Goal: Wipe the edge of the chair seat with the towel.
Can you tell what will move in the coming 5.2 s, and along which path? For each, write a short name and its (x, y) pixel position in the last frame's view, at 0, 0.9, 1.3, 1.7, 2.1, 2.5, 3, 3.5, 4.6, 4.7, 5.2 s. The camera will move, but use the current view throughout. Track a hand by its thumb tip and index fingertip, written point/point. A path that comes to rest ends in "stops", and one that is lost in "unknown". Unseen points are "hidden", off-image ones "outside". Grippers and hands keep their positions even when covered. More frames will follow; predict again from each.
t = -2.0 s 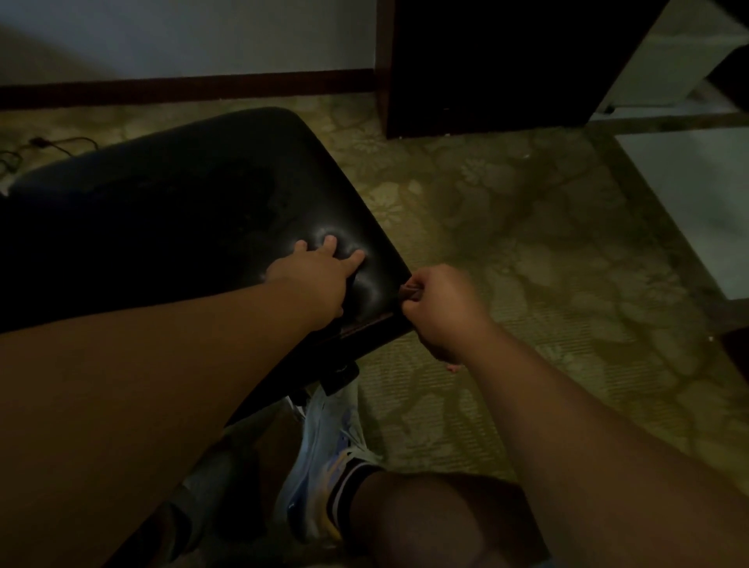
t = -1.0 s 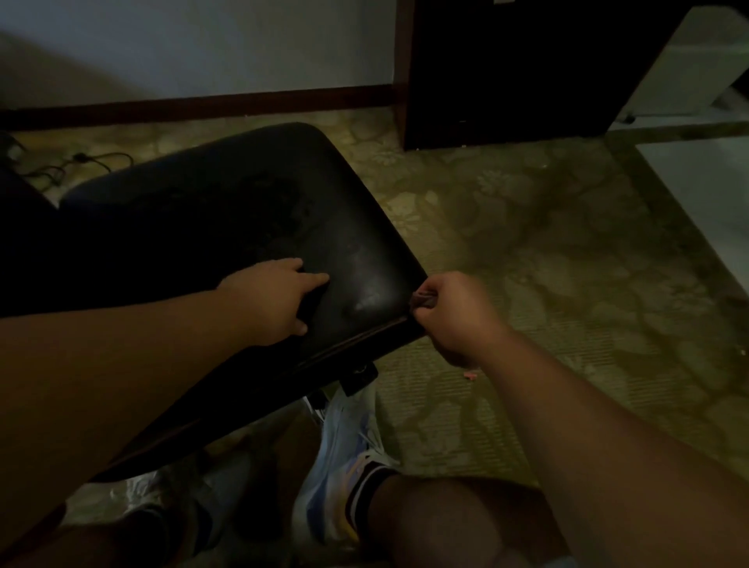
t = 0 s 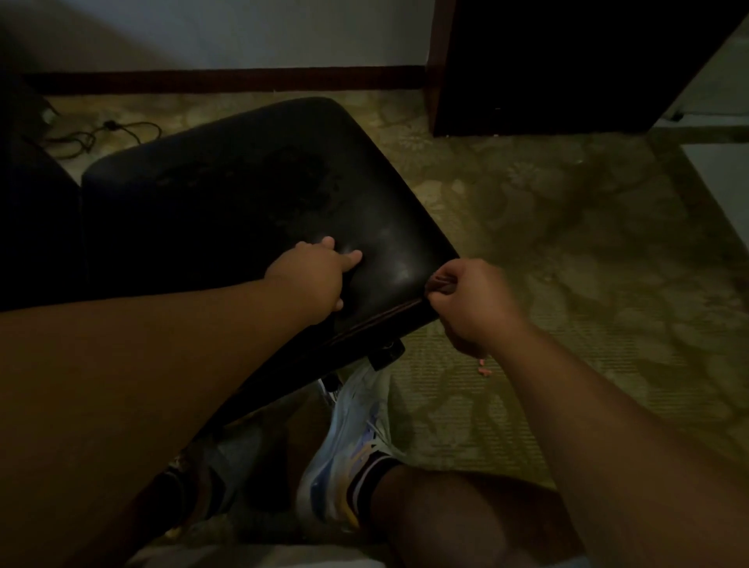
small dark brown towel: (442, 283) (447, 275) (437, 277) (437, 278) (440, 274) (430, 279) (425, 281) (421, 280) (421, 279) (412, 285) (413, 283)
right hand: (434, 291)/(430, 289) (437, 278)/(433, 275) (427, 282)/(424, 279) (429, 280)/(424, 279) (430, 277)/(426, 274) (423, 282)/(419, 278) (418, 285)/(416, 282) (414, 286)/(410, 283) (411, 281)/(409, 274) (406, 289)/(402, 281) (404, 287)/(401, 281)

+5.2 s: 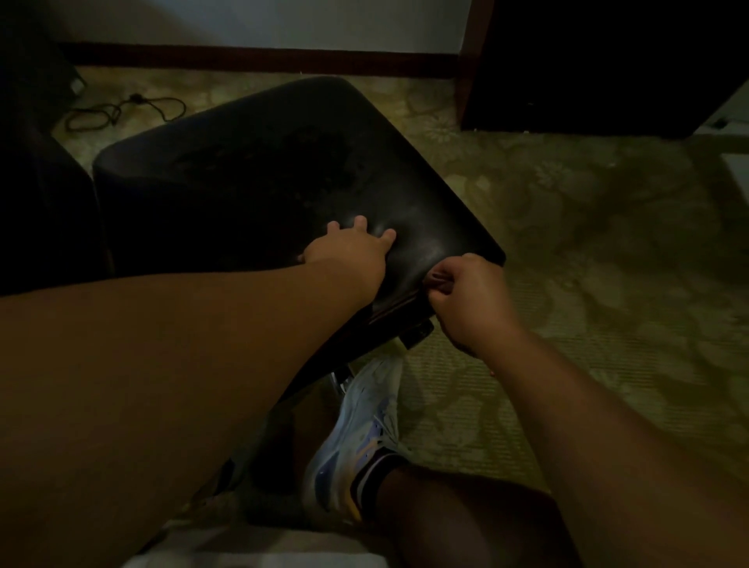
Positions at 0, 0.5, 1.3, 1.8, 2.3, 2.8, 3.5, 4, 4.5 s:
small dark brown towel: (440, 281) (448, 274) (445, 276) (442, 279) (437, 281) (433, 280) (427, 283) (416, 290) (403, 298)
left hand: (361, 283)/(388, 225) (368, 274)/(392, 222) (346, 288)/(354, 218) (330, 301)/(328, 233) (333, 296)/(329, 229) (336, 294)/(328, 226) (336, 295)/(328, 228) (331, 304)/(326, 240) (324, 308)/(323, 244)
right hand: (431, 285)/(427, 278) (441, 276)/(441, 271) (435, 284)/(433, 276) (426, 280)/(424, 275) (423, 282)/(420, 277) (421, 281)/(418, 275) (414, 286)/(411, 280) (406, 294)/(404, 288) (393, 303)/(396, 297)

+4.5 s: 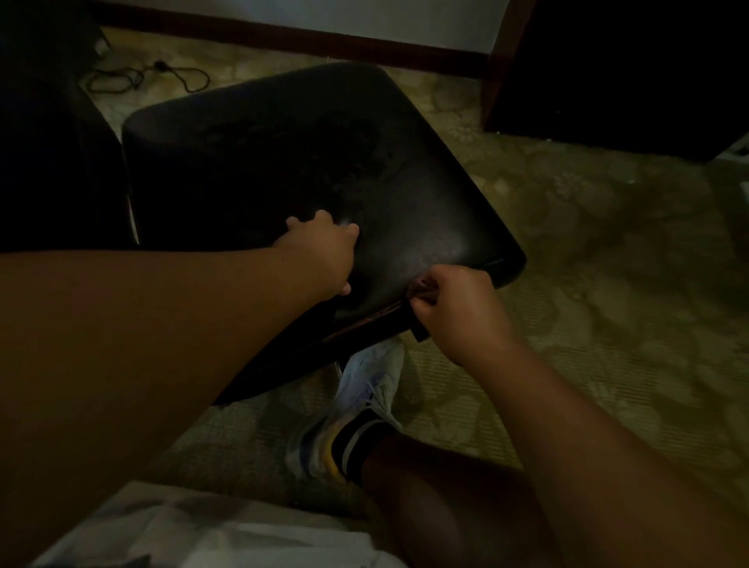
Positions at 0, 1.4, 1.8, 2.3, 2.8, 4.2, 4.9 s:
small dark brown towel: (425, 290) (419, 291) (407, 300) (406, 301) (403, 303) (400, 301) (388, 309)
left hand: (344, 292)/(347, 229) (343, 288)/(348, 224) (340, 289)/(349, 221) (340, 289)/(349, 219) (342, 289)/(349, 218) (303, 304)/(291, 236) (304, 304)/(292, 236)
right hand: (415, 294)/(418, 289) (406, 296)/(407, 292) (397, 303)/(397, 298) (393, 307)/(396, 300) (393, 310)/(393, 304) (387, 306)/(387, 299) (377, 314)/(380, 309)

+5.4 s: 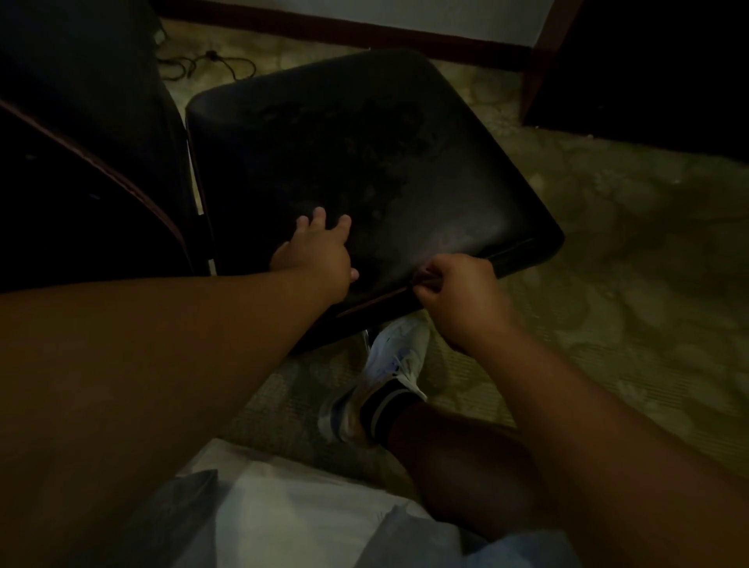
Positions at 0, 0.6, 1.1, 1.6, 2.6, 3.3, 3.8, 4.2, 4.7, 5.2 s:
small dark brown towel: (428, 279) (422, 281) (418, 285) (416, 282) (415, 284) (411, 287) (401, 288) (405, 281) (401, 280) (391, 287)
left hand: (349, 270)/(341, 208) (350, 268)/(342, 207) (350, 269)/(341, 207) (352, 269)/(343, 207) (342, 392)/(320, 357) (347, 390)/(313, 345) (336, 385)/(306, 352) (310, 379)/(294, 361) (286, 354)/(303, 359) (288, 352)/(310, 356)
right hand: (419, 280)/(421, 272) (412, 283)/(413, 278) (409, 287)/(410, 280) (407, 282)/(410, 276) (403, 290)/(405, 281) (398, 294)/(401, 286) (392, 292)/(395, 284) (396, 286)/(396, 276) (392, 286)/(393, 275) (382, 294)/(382, 284)

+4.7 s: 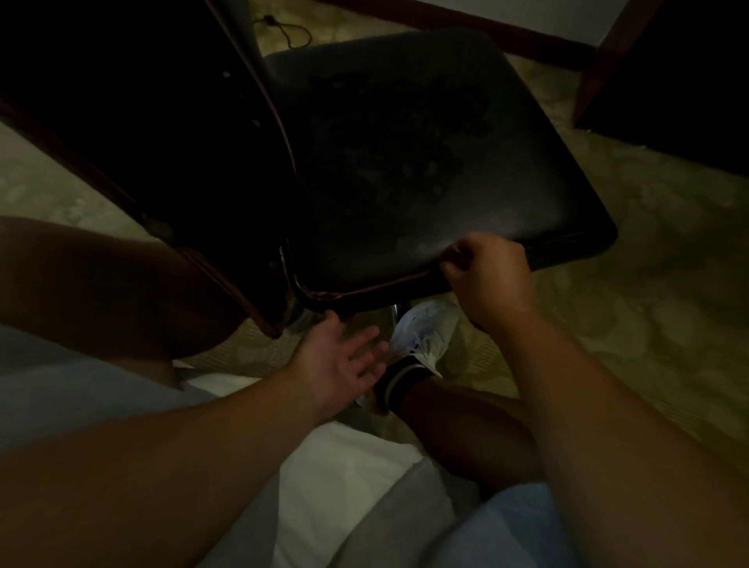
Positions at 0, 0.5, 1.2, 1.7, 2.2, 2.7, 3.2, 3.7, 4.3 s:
small dark brown towel: (455, 255) (445, 261) (445, 261) (445, 260) (436, 266) (430, 270) (418, 277) (426, 271) (430, 271)
right hand: (446, 260)/(448, 250) (435, 267)/(435, 257) (436, 265)/(436, 257) (438, 258)/(442, 259) (426, 267)/(431, 267) (421, 270)/(424, 268) (412, 277)/(417, 278) (418, 272)/(421, 267) (423, 271)/(428, 267)

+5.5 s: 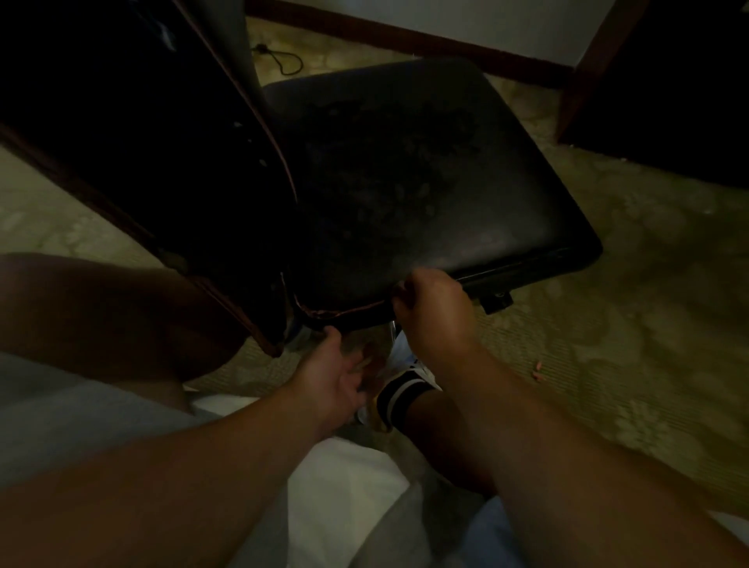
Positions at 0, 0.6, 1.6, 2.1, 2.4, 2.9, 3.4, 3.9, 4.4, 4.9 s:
black padded swivel chair: (414, 180) (400, 182) (379, 180) (373, 178) (376, 177) (373, 173) (361, 163) (352, 158) (351, 158) (336, 157)
small dark brown towel: (404, 293) (387, 296) (359, 262) (325, 278) (316, 268) (279, 240) (272, 209) (257, 218) (253, 220) (253, 213)
left hand: (333, 325)/(365, 334) (324, 319)/(360, 331) (288, 295)/(332, 301) (293, 283)/(334, 292) (287, 274)/(328, 285) (249, 248)/(277, 259) (257, 253)/(274, 257) (246, 242)/(280, 247) (247, 242)/(274, 249) (233, 236)/(259, 235)
right hand: (395, 292)/(402, 294) (378, 296)/(383, 294) (354, 271)/(354, 256) (313, 276)/(323, 273) (304, 269)/(318, 265) (270, 242)/(282, 231) (265, 218)/(269, 209) (248, 222)/(258, 212) (245, 225)/(257, 217) (244, 222)/(250, 208)

